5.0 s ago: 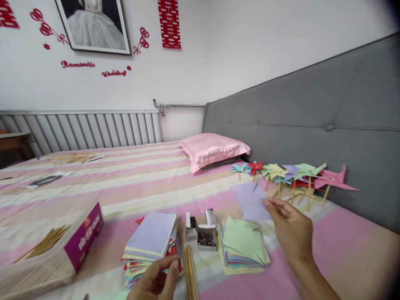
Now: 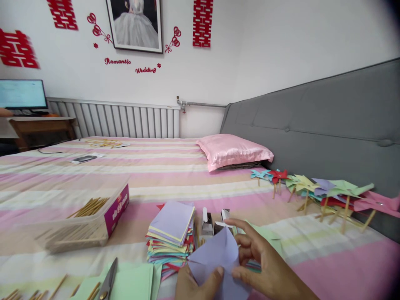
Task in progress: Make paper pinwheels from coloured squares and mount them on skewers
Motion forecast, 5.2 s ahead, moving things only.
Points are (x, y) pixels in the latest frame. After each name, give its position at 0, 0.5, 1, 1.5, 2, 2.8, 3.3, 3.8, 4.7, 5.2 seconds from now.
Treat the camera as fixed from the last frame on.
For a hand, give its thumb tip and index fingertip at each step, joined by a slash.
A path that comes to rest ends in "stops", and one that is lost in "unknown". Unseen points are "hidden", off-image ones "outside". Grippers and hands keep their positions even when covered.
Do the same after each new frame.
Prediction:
purple paper square: (220, 262) (223, 263) (221, 264) (204, 257) (207, 255) (207, 255) (209, 256) (209, 256) (222, 261) (226, 273)
right hand: (234, 273)/(225, 228) (232, 265)/(224, 227) (230, 268)/(223, 228) (238, 274)/(229, 265) (223, 279)/(223, 276) (222, 258)/(230, 265) (223, 255)/(232, 264) (222, 258)/(235, 264) (234, 263)/(228, 237) (235, 291)/(224, 254)

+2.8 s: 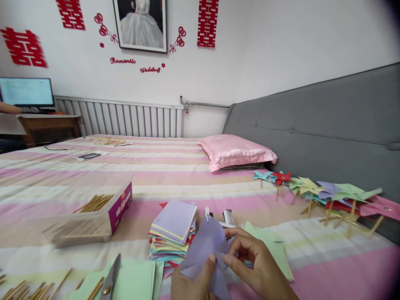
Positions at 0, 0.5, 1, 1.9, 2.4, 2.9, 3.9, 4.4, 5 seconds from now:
purple paper square: (209, 253) (212, 254) (212, 255) (225, 260) (229, 273) (228, 275) (203, 261) (206, 257) (208, 251)
right hand: (225, 257)/(233, 265) (226, 255)/(235, 263) (225, 257)/(238, 264) (237, 263)/(231, 236) (238, 290)/(227, 253) (236, 292)/(224, 253) (225, 299)/(208, 284) (213, 282)/(213, 284) (218, 262)/(223, 272)

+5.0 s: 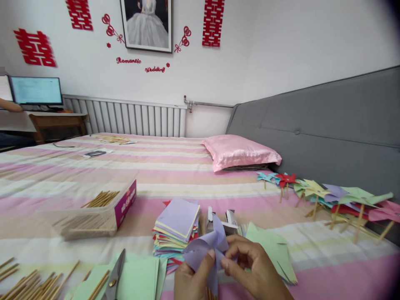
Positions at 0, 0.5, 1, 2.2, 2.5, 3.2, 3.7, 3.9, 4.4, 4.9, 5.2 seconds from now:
purple paper square: (211, 249) (213, 248) (216, 247) (213, 251) (219, 253) (226, 265) (229, 274) (229, 276) (215, 265) (207, 256) (210, 253)
left hand: (217, 249)/(215, 253) (222, 249)/(218, 244) (221, 251)/(221, 252) (217, 249)/(216, 252) (219, 251)/(218, 249) (219, 250)/(219, 249) (226, 283)/(224, 288) (223, 290)/(224, 290) (211, 257)/(212, 262) (208, 247)/(204, 253) (211, 247)/(210, 251)
right hand: (221, 260)/(226, 270) (222, 256)/(229, 267) (220, 254)/(229, 269) (221, 255)/(231, 260) (224, 252)/(228, 230) (234, 269)/(228, 242) (237, 290)/(225, 253) (241, 294)/(223, 253) (239, 247)/(239, 231) (220, 292)/(204, 287) (212, 291)/(210, 289)

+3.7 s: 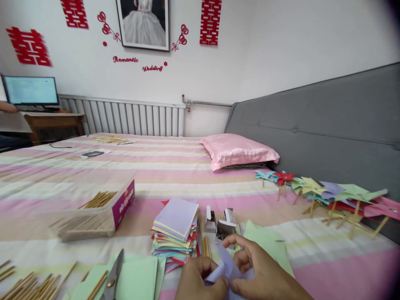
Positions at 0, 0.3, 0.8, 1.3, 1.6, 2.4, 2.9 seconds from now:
purple paper square: (227, 272) (227, 274) (213, 264) (205, 255) (208, 252) (212, 242) (215, 241)
left hand: (224, 281)/(222, 286) (221, 288)/(222, 288) (210, 256)/(210, 261) (206, 245)/(202, 252) (209, 246)/(208, 250) (215, 248)/(215, 256) (216, 251)/(218, 256)
right hand: (235, 288)/(223, 251) (239, 291)/(221, 252) (237, 245)/(236, 229) (218, 290)/(202, 285) (210, 290)/(208, 287) (216, 253)/(220, 264) (217, 254)/(222, 265)

